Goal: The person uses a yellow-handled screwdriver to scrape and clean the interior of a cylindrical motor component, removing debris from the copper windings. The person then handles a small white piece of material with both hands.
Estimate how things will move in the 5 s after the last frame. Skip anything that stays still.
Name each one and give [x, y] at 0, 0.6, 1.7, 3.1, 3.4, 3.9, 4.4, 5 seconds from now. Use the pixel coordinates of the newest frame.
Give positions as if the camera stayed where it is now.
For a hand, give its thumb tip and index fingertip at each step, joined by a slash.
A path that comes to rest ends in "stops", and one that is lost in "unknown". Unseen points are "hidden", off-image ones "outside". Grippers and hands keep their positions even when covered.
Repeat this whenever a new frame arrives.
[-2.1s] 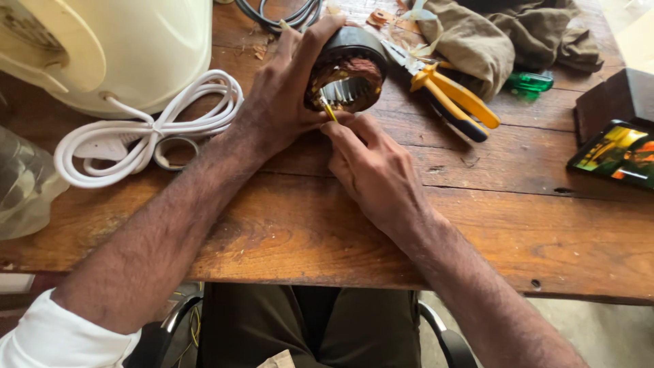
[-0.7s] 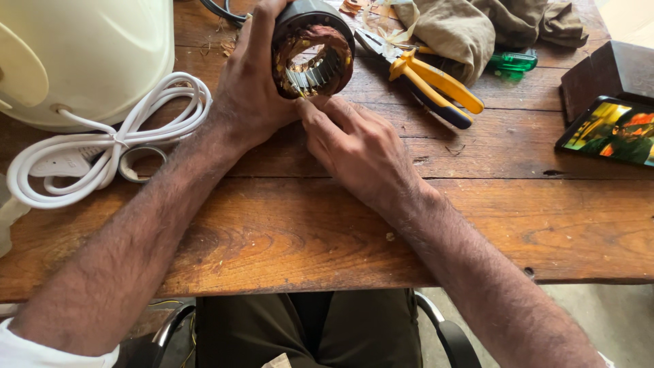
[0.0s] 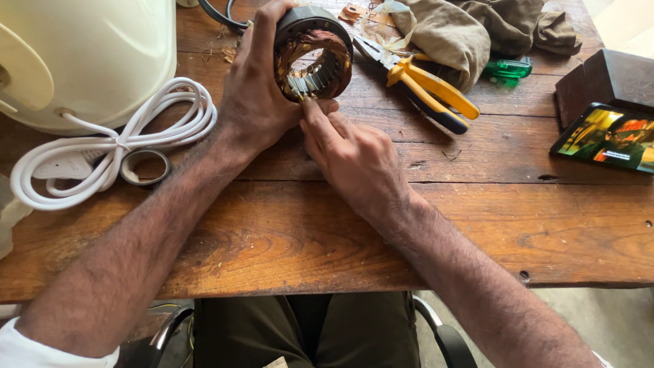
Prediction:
cylindrical motor stator with copper windings: [313, 55] [313, 55] [314, 55] [315, 58] [318, 61] [318, 57] [306, 52] [322, 70]
yellow-handled screwdriver: hidden hidden [306, 100] [331, 149] hidden hidden hidden [455, 73]
left hand: [342, 98]/[291, 12] [349, 99]/outside [347, 101]/[290, 4] [341, 97]/[288, 10] [326, 85]/[294, 12] [331, 86]/[289, 11] [343, 91]/[274, 11] [337, 117]/[304, 25]
right hand: [306, 130]/[310, 101] [309, 132]/[310, 101] [310, 135]/[309, 101] [312, 132]/[309, 105] [311, 132]/[307, 103] [308, 130]/[309, 100] [299, 118]/[301, 87] [451, 63]/[450, 51]

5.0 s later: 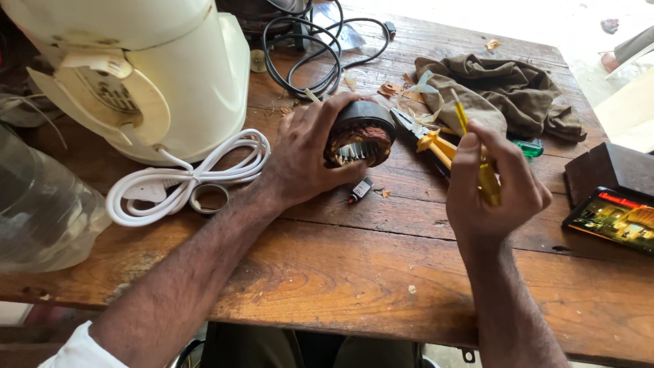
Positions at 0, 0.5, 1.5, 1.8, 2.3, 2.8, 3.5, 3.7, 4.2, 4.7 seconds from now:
yellow-handled screwdriver: [476, 151] [458, 144] [457, 142] [457, 143] [457, 143] [457, 143] [455, 143] [455, 142] [450, 143] [451, 145]
left hand: [367, 173]/[351, 99] [365, 143]/[374, 120] [327, 139]/[318, 151] [335, 140]/[323, 148] [337, 139]/[325, 147] [338, 136]/[332, 136] [342, 137]/[328, 147] [340, 133]/[326, 146] [347, 130]/[332, 133] [349, 130]/[332, 141]
right hand: [473, 143]/[473, 133] [457, 132]/[459, 117] [454, 130]/[457, 117] [455, 129]/[456, 117] [455, 130]/[456, 122] [456, 130]/[456, 119] [452, 131]/[454, 120] [452, 131]/[454, 120] [447, 132]/[448, 122] [447, 133]/[448, 124]

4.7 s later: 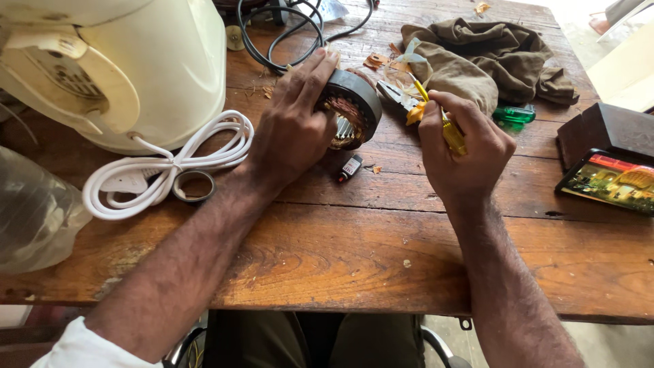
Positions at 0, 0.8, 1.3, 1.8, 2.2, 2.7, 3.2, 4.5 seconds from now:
yellow-handled screwdriver: [439, 116] [459, 100] [401, 115] [406, 106] [400, 112] [395, 107] [403, 103] [403, 102]
small white piece of insulation: hidden hidden [361, 122] [363, 121] [366, 123] [369, 120] [368, 117] [377, 118]
left hand: [335, 107]/[318, 120] [349, 116]/[337, 112] [369, 133]/[363, 119] [369, 132]/[365, 116] [369, 133]/[364, 122] [366, 126]/[369, 122] [364, 126]/[369, 128] [371, 133]/[378, 115]
right hand: [435, 102]/[435, 93] [442, 94]/[439, 75] [367, 139]/[375, 116] [370, 134]/[381, 119] [379, 134]/[377, 129] [379, 131]/[379, 128] [374, 124]/[386, 119] [380, 125]/[375, 107]

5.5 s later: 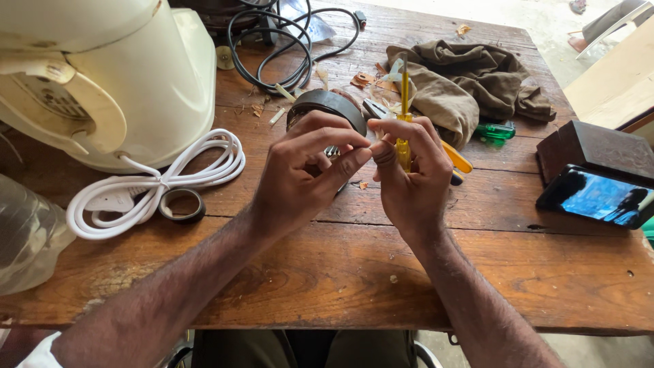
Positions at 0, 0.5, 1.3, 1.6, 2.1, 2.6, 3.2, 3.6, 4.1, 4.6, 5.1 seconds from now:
yellow-handled screwdriver: [405, 117] [390, 122] [384, 121] [393, 121] [389, 123] [392, 119] [385, 124] [381, 124] [396, 116] [391, 121] [396, 123]
small white piece of insulation: [376, 139] hidden hidden [364, 136] [362, 139] [364, 129] [353, 130] hidden hidden hidden [369, 135]
left hand: [363, 157]/[367, 143] [360, 153]/[368, 139] [356, 152]/[359, 121] [359, 148]/[358, 135] [353, 142]/[355, 131] [354, 143]/[356, 128] [352, 141]/[346, 132] [353, 142]/[343, 134] [358, 155]/[365, 141] [364, 154]/[364, 132] [361, 149]/[363, 132]
right hand: [372, 139]/[373, 126] [366, 142]/[359, 121] [369, 143]/[359, 112] [368, 141]/[363, 120] [359, 147]/[360, 125] [365, 141]/[362, 113] [357, 149]/[354, 129] [357, 152]/[352, 131] [377, 137]/[367, 129] [370, 140]/[364, 128] [366, 142]/[374, 134]

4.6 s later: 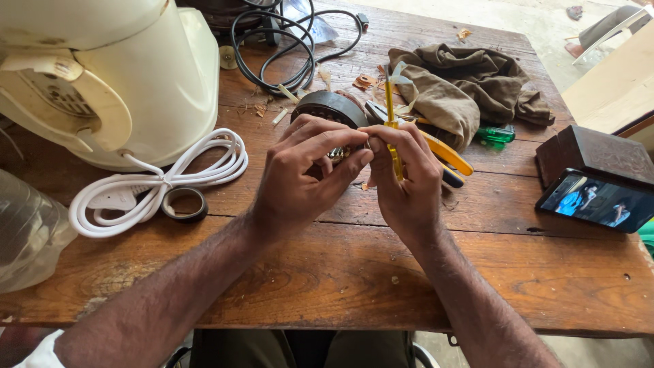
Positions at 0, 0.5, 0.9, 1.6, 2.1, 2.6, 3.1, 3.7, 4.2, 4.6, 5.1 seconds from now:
yellow-handled screwdriver: [392, 124] [398, 126] [400, 127] [391, 131] [390, 128] [388, 127] [374, 126] [403, 131] [396, 148] stops
small white piece of insulation: hidden [370, 137] [375, 152] [369, 156] [363, 146] [362, 144] hidden hidden hidden [361, 153] hidden
left hand: [366, 156]/[366, 134] [363, 151]/[365, 134] [364, 164]/[371, 148] [361, 161]/[367, 149] [356, 154]/[362, 140] [355, 150]/[357, 137] [349, 146]/[348, 121] [354, 148]/[356, 140] [357, 157]/[364, 154] [360, 166]/[368, 157] [354, 165]/[360, 158]
right hand: [371, 142]/[365, 130] [367, 144]/[376, 137] [372, 148]/[381, 148] [370, 155]/[371, 148] [367, 154]/[363, 138] [370, 155]/[360, 140] [355, 160]/[349, 125] [355, 160]/[371, 129] [362, 165]/[368, 149] [362, 163]/[368, 148] [353, 171]/[364, 152]

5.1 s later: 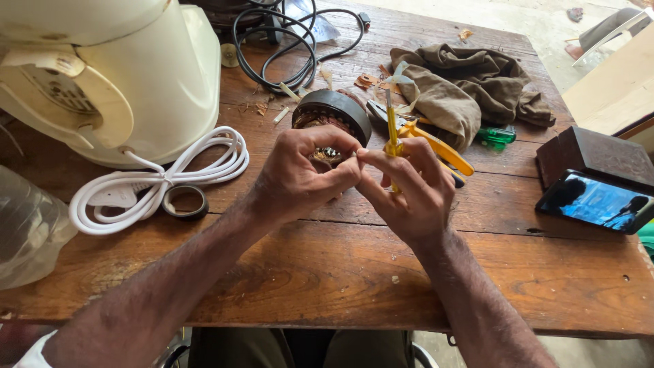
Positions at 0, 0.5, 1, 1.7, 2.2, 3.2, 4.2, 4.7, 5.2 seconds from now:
yellow-handled screwdriver: [393, 145] [385, 149] [395, 147] [397, 146] [396, 145] [420, 130] [408, 123] [404, 122] [398, 124]
small white piece of insulation: hidden hidden hidden hidden [353, 148] [369, 137] [367, 140] [361, 141] [361, 141]
left hand: [355, 164]/[361, 157] [356, 168]/[359, 157] [360, 168]/[362, 155] [358, 162]/[364, 153] [357, 163]/[361, 154] [358, 146]/[363, 130] [363, 155]/[368, 134] [358, 151]/[365, 128] [357, 151]/[366, 130]
right hand: [354, 170]/[366, 151] [355, 169]/[354, 145] [362, 165]/[365, 144] [362, 162]/[365, 140] [364, 163]/[366, 143] [372, 145]/[387, 132] [365, 148]/[376, 130] [362, 149]/[372, 131] [367, 146]/[371, 135]

